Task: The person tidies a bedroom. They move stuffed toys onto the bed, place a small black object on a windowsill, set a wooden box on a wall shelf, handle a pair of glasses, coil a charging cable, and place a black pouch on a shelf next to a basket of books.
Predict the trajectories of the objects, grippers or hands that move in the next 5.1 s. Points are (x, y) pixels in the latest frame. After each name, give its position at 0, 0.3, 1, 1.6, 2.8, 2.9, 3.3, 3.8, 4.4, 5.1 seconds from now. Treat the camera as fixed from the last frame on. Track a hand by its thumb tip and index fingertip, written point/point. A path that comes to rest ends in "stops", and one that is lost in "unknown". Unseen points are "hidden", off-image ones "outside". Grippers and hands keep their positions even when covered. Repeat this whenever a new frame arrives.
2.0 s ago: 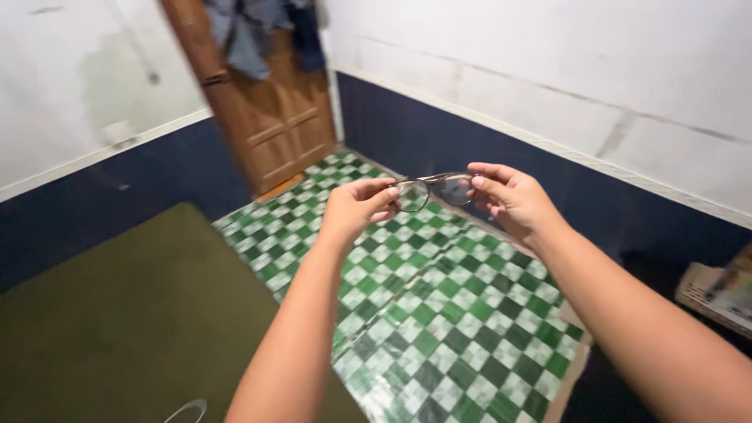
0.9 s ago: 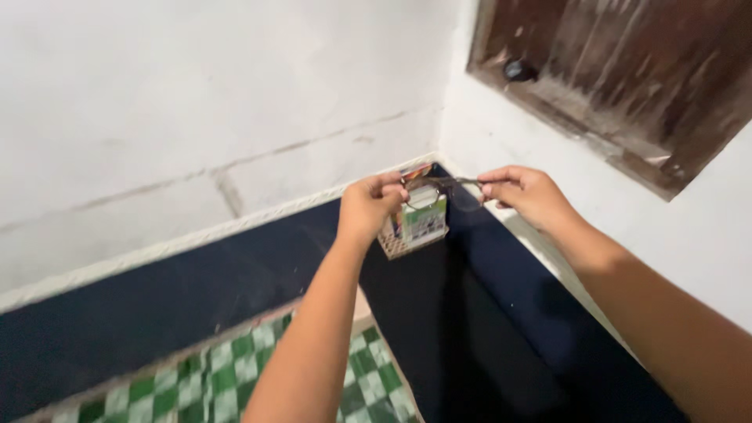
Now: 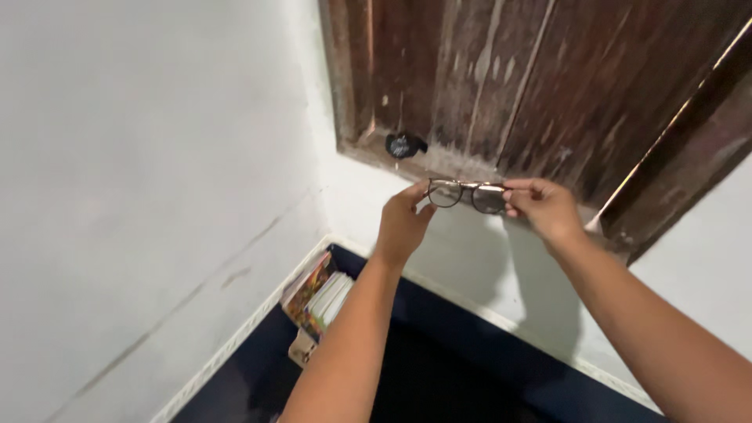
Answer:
round-framed eyeglasses: (466, 195) (467, 174) (466, 170) (461, 166) hidden hidden hidden hidden hidden hidden
left hand: (433, 208)/(427, 182) (449, 183)/(441, 153) (445, 182)/(439, 153) (442, 189)/(444, 159) outside unknown
right hand: (508, 196)/(506, 187) (506, 182)/(510, 172) stops

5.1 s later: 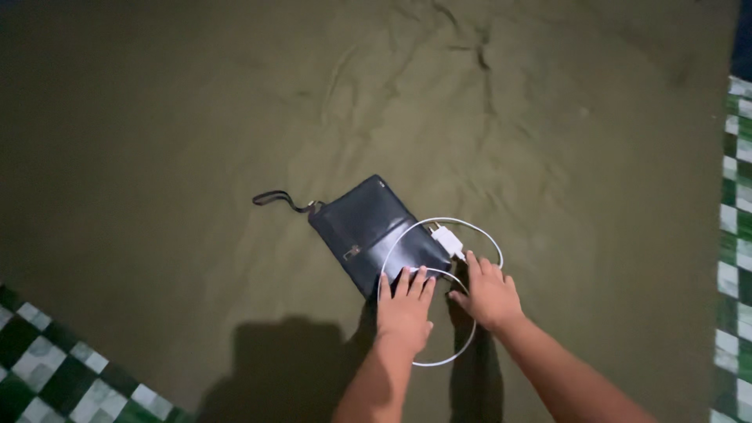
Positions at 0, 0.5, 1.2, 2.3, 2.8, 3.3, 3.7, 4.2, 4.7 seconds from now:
left hand: (428, 324)/(432, 275) (446, 313)/(430, 248) unknown
right hand: (454, 296)/(470, 251) (461, 261)/(464, 261) unknown

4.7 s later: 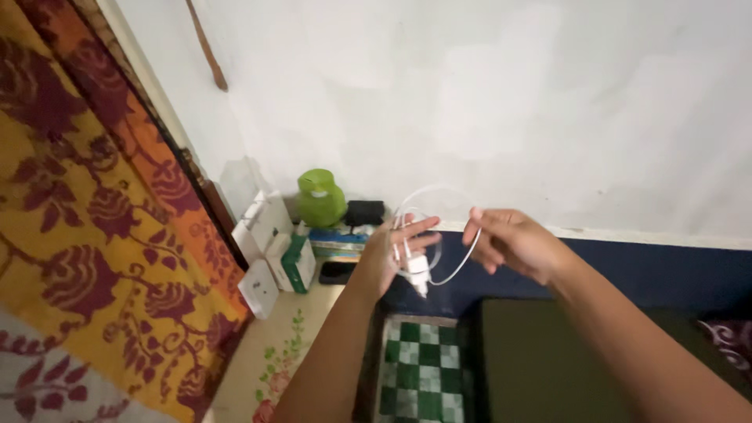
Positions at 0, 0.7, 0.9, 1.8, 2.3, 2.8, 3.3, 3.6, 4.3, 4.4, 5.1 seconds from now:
white charger with cable: (425, 247) (295, 185) (286, 183) (291, 290) (300, 314) (301, 310) (301, 301) (300, 287) (300, 287) (300, 287) hidden
left hand: (392, 227)/(410, 222) (289, 200)/(316, 208) (271, 208)/(290, 216) (262, 339)/(261, 330) (281, 344)/(269, 359) (287, 343)/(284, 357) (271, 329)/(257, 332) (274, 297)/(242, 288) (324, 248)/(304, 227) (356, 241)/(338, 217) (717, 353)/(714, 302)
right hand: (477, 212)/(469, 244) (347, 204)/(330, 221) (333, 209)/(323, 221) (299, 307)/(297, 316) (298, 318)/(298, 321) (296, 319)/(292, 311) (300, 318)/(289, 313) (302, 290)/(282, 278) (357, 249)/(352, 224) (382, 249)/(380, 223) outside

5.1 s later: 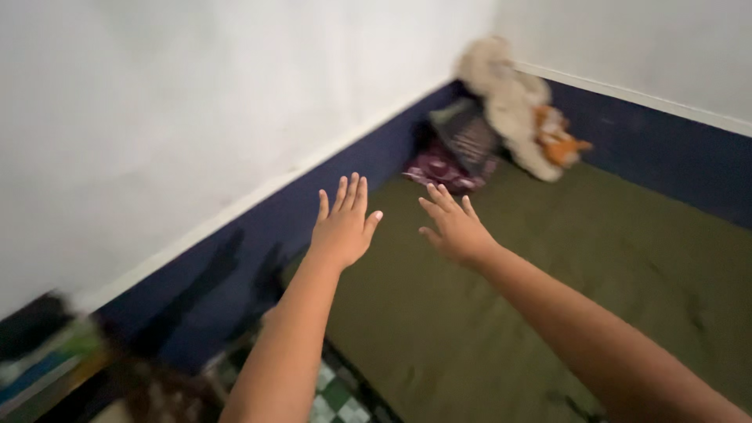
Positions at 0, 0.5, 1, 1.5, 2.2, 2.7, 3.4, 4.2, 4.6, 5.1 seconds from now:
left hand: (379, 216)/(360, 181) (621, 307)/(614, 263) outside/(724, 391) outside/(638, 417) outside outside outside unknown
right hand: (423, 235)/(423, 200) (705, 359)/(718, 320) outside outside outside outside outside unknown

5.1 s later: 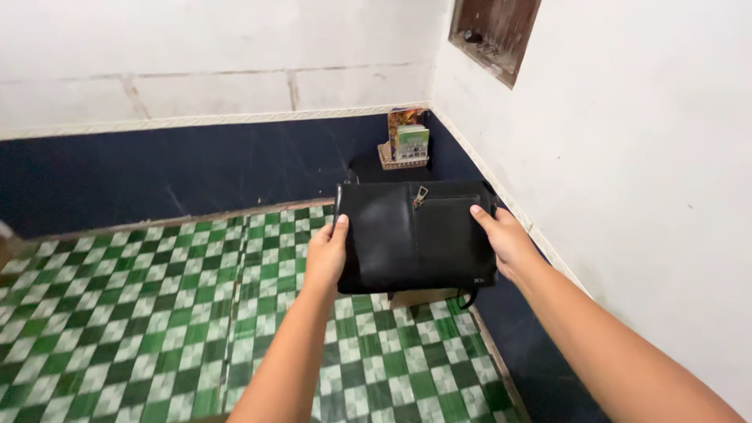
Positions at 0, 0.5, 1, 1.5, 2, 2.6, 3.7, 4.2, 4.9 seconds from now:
black leather pouch: (416, 236) (403, 157) (403, 107) (400, 84) (417, 107) (422, 135) (425, 187) (422, 182) (428, 187)
left hand: (343, 216)/(354, 225) (351, 141)/(353, 148) (367, 101)/(365, 97) (370, 82)/(372, 72) (395, 101)/(402, 89) (406, 122)/(414, 121) (412, 179)/(424, 172) (409, 176)/(420, 167) (414, 180)/(422, 173)
right hand: (475, 208)/(467, 211) (453, 142)/(452, 147) (441, 96)/(441, 101) (435, 82)/(435, 86) (441, 111)/(445, 116) (434, 140)/(445, 148) (429, 198)/(442, 202) (426, 194)/(441, 195) (431, 200)/(445, 201)

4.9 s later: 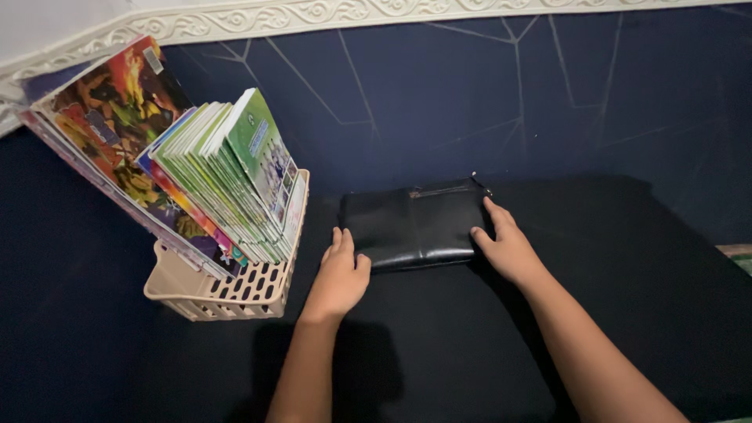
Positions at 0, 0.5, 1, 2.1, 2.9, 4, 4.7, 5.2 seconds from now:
left hand: (362, 257)/(341, 231) (357, 244)/(336, 206) outside unknown
right hand: (473, 229)/(488, 198) (465, 220)/(489, 192) outside unknown

